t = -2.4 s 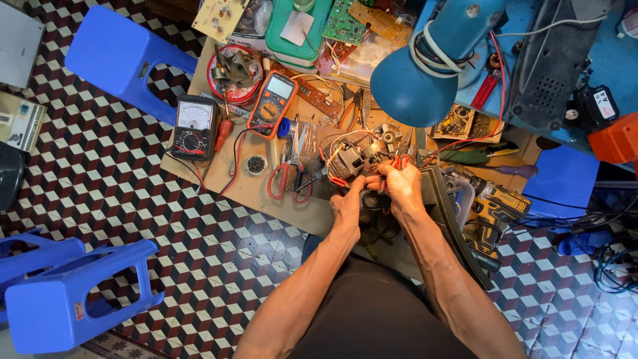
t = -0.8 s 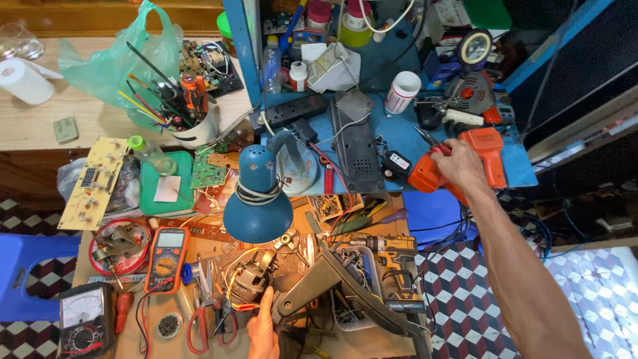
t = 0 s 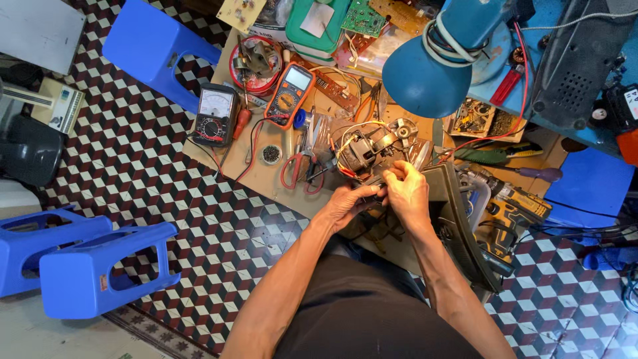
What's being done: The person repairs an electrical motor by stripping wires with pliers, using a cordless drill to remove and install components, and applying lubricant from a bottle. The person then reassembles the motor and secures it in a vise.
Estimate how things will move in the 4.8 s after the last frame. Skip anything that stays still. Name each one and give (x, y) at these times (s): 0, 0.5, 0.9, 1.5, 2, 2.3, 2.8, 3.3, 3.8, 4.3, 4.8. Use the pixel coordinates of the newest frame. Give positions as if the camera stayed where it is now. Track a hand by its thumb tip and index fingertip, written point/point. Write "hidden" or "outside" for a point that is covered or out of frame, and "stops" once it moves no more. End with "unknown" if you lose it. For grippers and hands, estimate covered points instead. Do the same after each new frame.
metal electric fan motor: (367, 153) (375, 158) (376, 162) (367, 167) (366, 164) (367, 163) (369, 163) (372, 167) (349, 171) (338, 167) (348, 164)
dark plastic fan base with neck: (454, 221) (454, 221) (454, 221) (454, 221) (454, 221) (454, 221) (454, 221) (457, 234) (443, 227) (431, 210) (442, 204)
left hand: (374, 187)/(379, 181) (369, 205)/(376, 190) (352, 200)/(358, 197) (352, 180)/(345, 155) (360, 190)/(355, 148) (360, 186)/(354, 149) (363, 187)/(352, 150) (363, 188)/(359, 142) (344, 195)/(337, 149) (333, 189)/(320, 148) (347, 186)/(331, 143)
right hand: (385, 169)/(389, 163) (393, 169)/(391, 173) (393, 172)/(393, 176) (381, 182)/(381, 183) (376, 183)/(375, 183) (374, 184)/(375, 182) (377, 184)/(379, 182) (381, 186)/(384, 182) (358, 194)/(365, 187) (354, 199)/(363, 190) (373, 198)/(369, 193)

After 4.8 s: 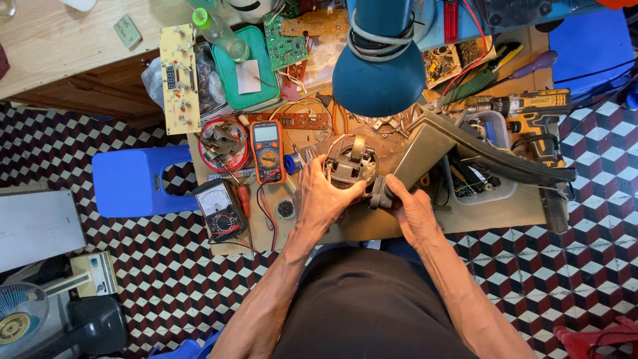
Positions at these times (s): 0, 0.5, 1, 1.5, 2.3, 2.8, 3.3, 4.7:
metal electric fan motor: (350, 166) (357, 165) (355, 175) (360, 171) (393, 233) (413, 216) (356, 181) (353, 175)
dark plastic fan base with neck: (459, 145) (483, 143) (487, 150) (501, 156) (518, 186) (515, 202) (498, 221) (493, 181)
left hand: (363, 185)/(323, 157) (369, 185)/(353, 156) (361, 178)/(351, 179) (364, 170)/(353, 166) (386, 244)/(397, 194) (427, 257)/(404, 173) (372, 187)/(358, 176) (346, 168)/(346, 161)
right hand: (393, 179)/(386, 176) (408, 184)/(404, 179) (403, 191)/(403, 183) (413, 180)/(407, 180) (471, 206)/(456, 207) (508, 233)/(520, 208) (409, 211)/(435, 173) (398, 187)/(407, 153)

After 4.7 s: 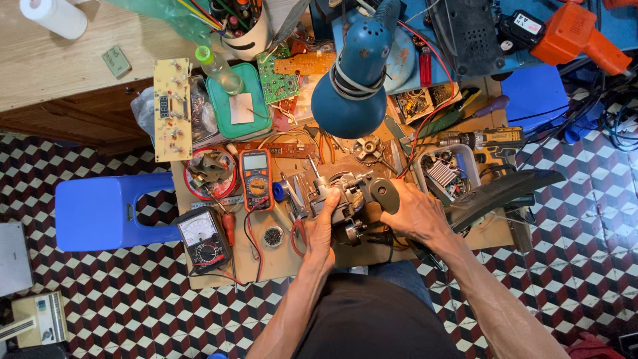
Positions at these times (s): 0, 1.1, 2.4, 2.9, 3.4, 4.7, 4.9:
dark plastic fan base with neck: (464, 207) (455, 187) (429, 188) stops
yellow and black cordless drill: (493, 147) (493, 147) (563, 167) (575, 174) (468, 161) (444, 122) (445, 123)
left hand: (336, 195)/(334, 190) (341, 202)/(330, 193) (330, 188)/(327, 196) (340, 182)/(330, 180) (347, 179)/(324, 181) (351, 182)/(329, 189) (351, 182)/(327, 189)
right hand: (382, 213)/(389, 183) (383, 203)/(386, 178) (545, 179)/(542, 178) (545, 179)/(540, 167) (447, 190)/(448, 179) (418, 158)/(426, 150) (417, 157)/(425, 149)

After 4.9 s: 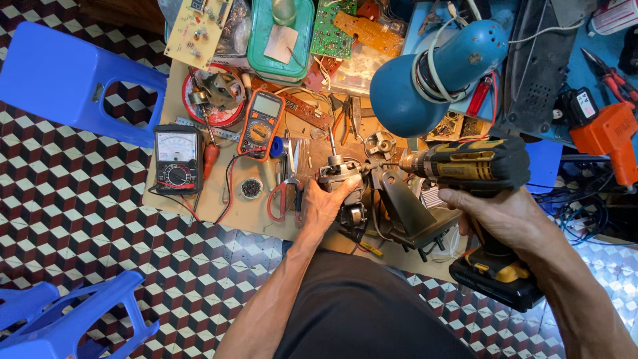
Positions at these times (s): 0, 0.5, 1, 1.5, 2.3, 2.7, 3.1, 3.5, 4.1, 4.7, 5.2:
dark plastic fan base with neck: (412, 214) (412, 214) (412, 214) (412, 214) (412, 214) (440, 209) (449, 211) (454, 201) (456, 207) (454, 214) (449, 228)
yellow and black cordless drill: (475, 173) (470, 179) outside (490, 243) (489, 234) stops
left hand: (356, 181)/(326, 174) (357, 184)/(328, 174) (350, 190)/(337, 179) (342, 181)/(334, 180) (341, 178)/(329, 173) (351, 181)/(334, 172) (353, 190)/(317, 170) (344, 184)/(322, 172) (343, 184)/(334, 174) (341, 185)/(315, 179) (344, 191)/(315, 178)
right hand: (438, 193)/(446, 187) (434, 203)/(443, 195) outside/(569, 349) (486, 241)/(479, 232) (479, 227)/(478, 226) (368, 192)/(379, 154) (375, 193)/(384, 154) (376, 191)/(383, 149) (380, 195)/(388, 154) (377, 196)/(384, 155) (376, 203)/(380, 167)

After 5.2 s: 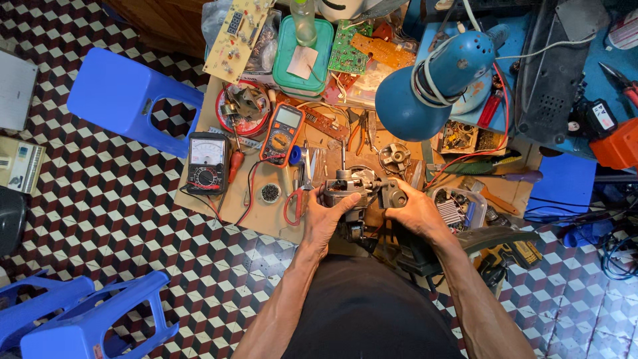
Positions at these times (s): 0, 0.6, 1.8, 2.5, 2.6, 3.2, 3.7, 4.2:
dark plastic fan base with neck: (464, 242) (466, 237) (465, 239) (459, 236) (459, 236) (421, 232) stops
left hand: (355, 198)/(329, 186) (347, 193)/(334, 186) (340, 199)/(330, 189) (341, 195)/(328, 179) (342, 195)/(334, 179) (330, 192)/(319, 184) (333, 195)/(327, 186) (338, 181)/(320, 171)
right hand: (388, 214)/(394, 179) (386, 210)/(394, 171) (384, 214)/(389, 179) (383, 211)/(393, 176) (380, 213)/(395, 172) (560, 55)/(556, 45) (544, 129)/(535, 124) (407, 161)/(402, 155)

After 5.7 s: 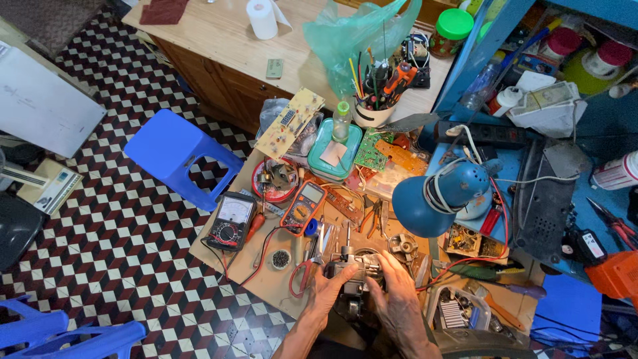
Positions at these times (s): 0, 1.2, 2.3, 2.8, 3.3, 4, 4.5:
metal electric fan motor: (354, 276) (355, 287) stops
clear oil bottle with green cap: (342, 122) (397, 320) (381, 331) (379, 330) (378, 329) (384, 331) (386, 333)
left hand: (354, 269)/(347, 262) (356, 284)/(342, 270) (356, 287)/(348, 270) (356, 290)/(341, 275) stops
right hand: (368, 278)/(381, 251) (377, 323)/(398, 311) (368, 338)/(379, 338) (366, 338)/(375, 344) (367, 340)/(380, 341) (371, 339)/(383, 336) (373, 342)/(387, 338)

